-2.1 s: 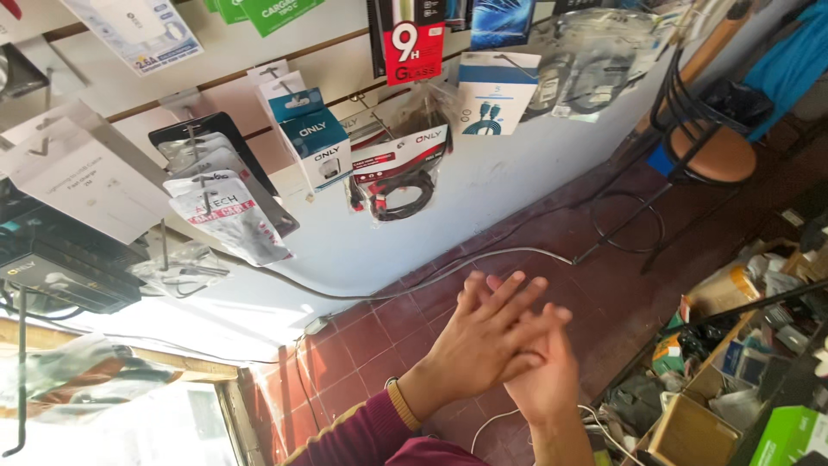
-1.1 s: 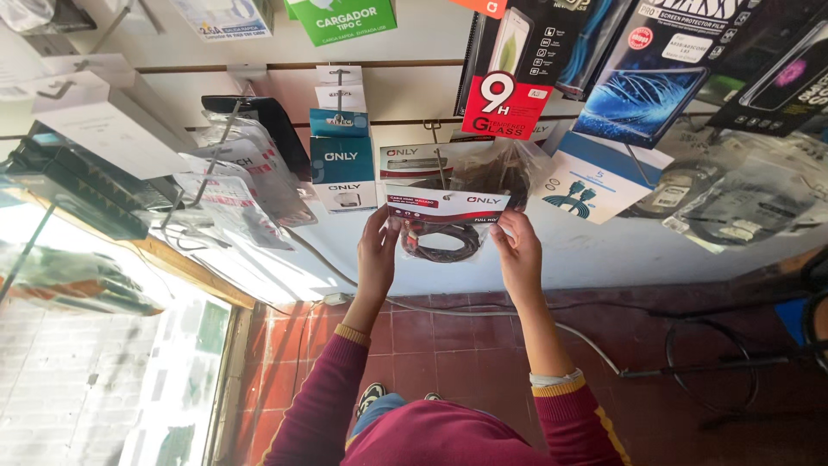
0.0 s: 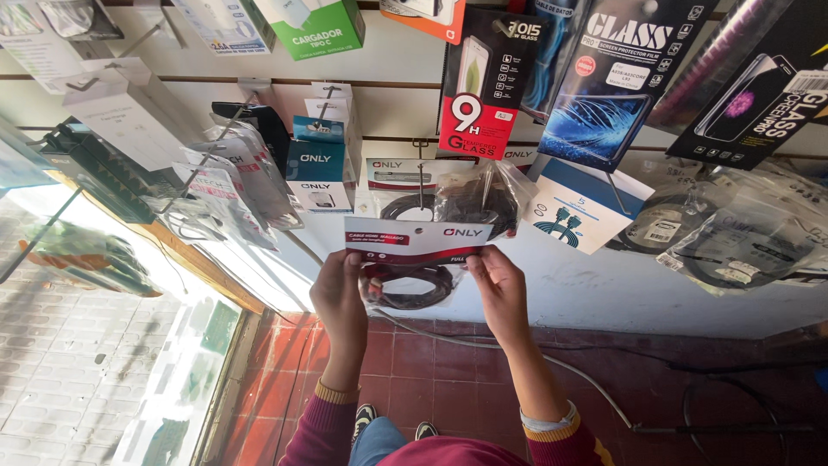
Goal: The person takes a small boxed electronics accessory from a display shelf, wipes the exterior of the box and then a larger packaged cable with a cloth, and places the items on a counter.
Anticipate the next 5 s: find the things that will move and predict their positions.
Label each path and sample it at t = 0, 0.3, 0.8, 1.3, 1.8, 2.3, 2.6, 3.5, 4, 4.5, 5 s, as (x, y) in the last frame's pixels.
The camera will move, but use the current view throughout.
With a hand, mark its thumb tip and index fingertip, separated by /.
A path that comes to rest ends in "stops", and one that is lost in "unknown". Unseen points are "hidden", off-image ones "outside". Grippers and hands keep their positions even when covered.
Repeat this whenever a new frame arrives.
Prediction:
ONLY bagged black HDMI cable: (414, 265) (396, 293) (400, 314) (404, 317) (396, 321) (385, 318) (382, 315) (401, 316) (439, 297) (438, 445) outside
ONLY bagged black HDMI cable: (411, 198) (411, 198) (411, 198) (417, 204) (413, 197) (416, 202) (420, 222) (423, 217) (433, 218) (433, 218) hidden
left hand: (352, 251)/(364, 257) (332, 281)/(347, 285) (340, 301)/(353, 305) (341, 307)/(355, 319) (334, 311)/(350, 322) (322, 308)/(339, 315) (320, 305)/(336, 308) (339, 294)/(354, 296) (384, 246)/(394, 259) (437, 356)/(424, 368) outside
right hand: (471, 255)/(463, 260) (479, 234)/(470, 225) (428, 217)/(421, 211) (421, 227)/(455, 199) (445, 214)/(464, 199) (448, 210)/(451, 220) (464, 212)/(461, 212) (467, 221)/(472, 219) (541, 323)/(518, 323) outside outside

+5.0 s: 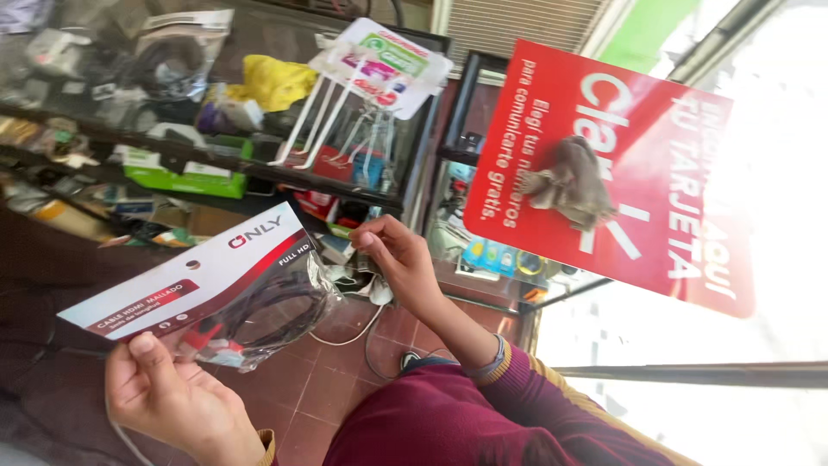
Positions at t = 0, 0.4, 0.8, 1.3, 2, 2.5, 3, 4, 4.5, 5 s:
ONLY bagged black HDMI cable: (230, 300) (361, 240) (356, 223) (315, 230) (291, 251) (303, 247) (284, 253) (270, 240) (267, 255) (254, 255)
beige frayed cloth: (569, 185) (578, 171) (528, 157) (269, 236) (266, 230) (218, 262) (257, 229) (247, 277) (304, 214) (238, 256)
left hand: (142, 335)/(158, 325) (306, 233)/(310, 230) (294, 226)/(307, 225) (266, 254)/(278, 250) (249, 262)/(265, 257) (256, 263)/(266, 256) (246, 268)/(257, 263) (211, 263)/(225, 258) (200, 269)/(214, 264) (184, 259)/(197, 251)
right hand: (363, 237)/(355, 241) (535, 174)/(564, 137) (518, 165)/(545, 155) (291, 249)/(277, 206) (284, 233)/(271, 203) (263, 247)/(233, 221) (296, 227)/(259, 196) (272, 278)/(249, 255) (320, 210)/(306, 174) (260, 252)/(246, 220)

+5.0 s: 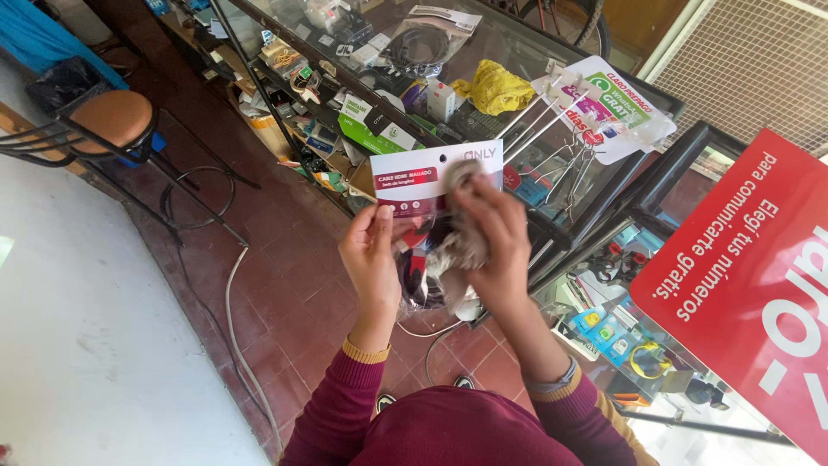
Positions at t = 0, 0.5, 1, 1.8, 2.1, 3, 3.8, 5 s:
ONLY bagged black HDMI cable: (437, 225) (413, 193) (413, 202) (359, 189) (411, 201) (413, 211) (416, 230) (386, 230)
beige frayed cloth: (466, 223) (426, 342) (444, 241) (479, 247) (423, 248) (443, 270) (469, 275) (445, 229)
left hand: (389, 204)/(398, 202) (346, 177)/(359, 176) (349, 197)/(358, 197) (290, 193)/(301, 190) (354, 204)/(363, 203) (348, 205)/(360, 204) (341, 204)/(346, 197) (396, 258)/(375, 233)
right hand: (449, 225)/(457, 195) (436, 372)/(406, 336) (435, 248)/(434, 227) (468, 237)/(478, 212) (408, 260)/(419, 222) (441, 265)/(457, 249) (453, 250)/(453, 219) (430, 219)/(437, 178)

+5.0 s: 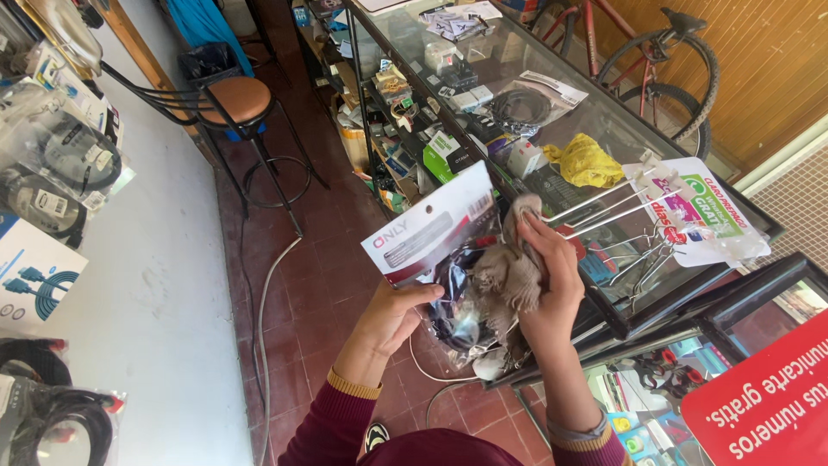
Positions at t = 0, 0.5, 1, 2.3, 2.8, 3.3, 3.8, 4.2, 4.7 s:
ONLY bagged black HDMI cable: (449, 259) (461, 251) (466, 261) (468, 248) (459, 263) (455, 248) (435, 231) (430, 225) (434, 241)
beige frayed cloth: (510, 274) (455, 289) (461, 282) (457, 280) (497, 281) (509, 272) (517, 283) (488, 287) (501, 291)
left hand: (450, 288)/(438, 258) (460, 299)/(453, 264) (468, 301)/(470, 276) (431, 258)/(448, 261) (414, 245)/(446, 242) (401, 235)/(432, 226) (379, 226)/(409, 210) (378, 238)/(405, 220) (372, 234)/(399, 215)
right hand: (498, 261)/(516, 226) (449, 292)/(445, 269) (456, 290)/(450, 266) (433, 292)/(447, 255) (485, 282)/(486, 255) (500, 262)/(516, 238) (518, 258)/(539, 238) (472, 287)/(481, 259) (489, 282)/(508, 255)

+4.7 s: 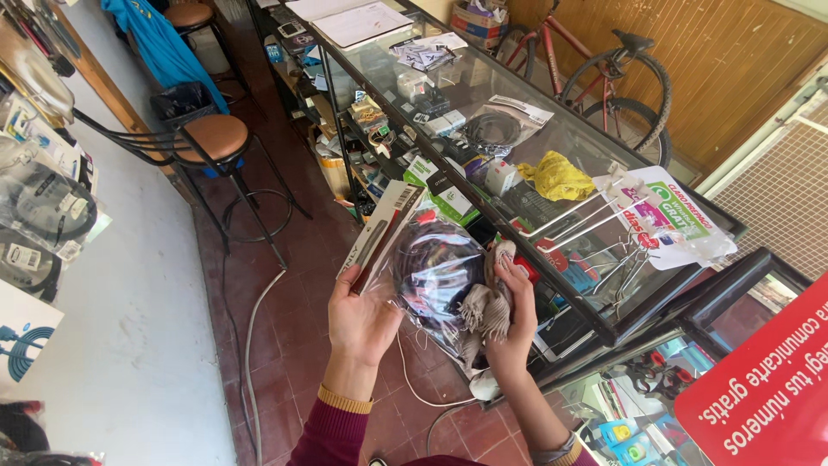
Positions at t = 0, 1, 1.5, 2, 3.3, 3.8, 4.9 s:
ONLY bagged black HDMI cable: (420, 265) (438, 267) (630, 333) outside outside outside outside
beige frayed cloth: (489, 308) (481, 347) (602, 439) outside outside (776, 442) (246, 392)
left hand: (358, 262)/(383, 241) (440, 298)/(456, 271) (567, 363)/(561, 294) (723, 405)/(708, 371) (790, 338)/(752, 314) (666, 315)/(665, 297) outside
right hand: (477, 300)/(493, 273) (474, 339)/(490, 314) (605, 411)/(626, 392) outside outside (805, 420)/(781, 410) (207, 384)/(197, 376)

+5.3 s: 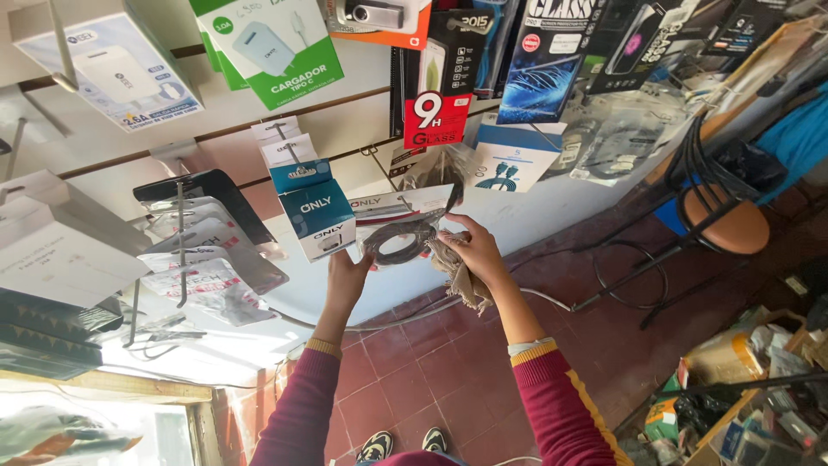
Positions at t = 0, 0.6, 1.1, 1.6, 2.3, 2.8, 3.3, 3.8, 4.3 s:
ONLY bagged black HDMI cable: (401, 228) (409, 252) (467, 260) (604, 406) outside outside outside outside outside
beige frayed cloth: (459, 269) (465, 285) (531, 317) outside outside outside outside outside outside
left hand: (373, 249)/(342, 223) (382, 278)/(373, 265) (430, 285)/(423, 262) (530, 396)/(555, 348) outside outside outside outside outside
right hand: (437, 236)/(445, 218) (446, 251)/(445, 244) (512, 276)/(515, 269) (647, 453)/(647, 462) outside outside outside outside outside

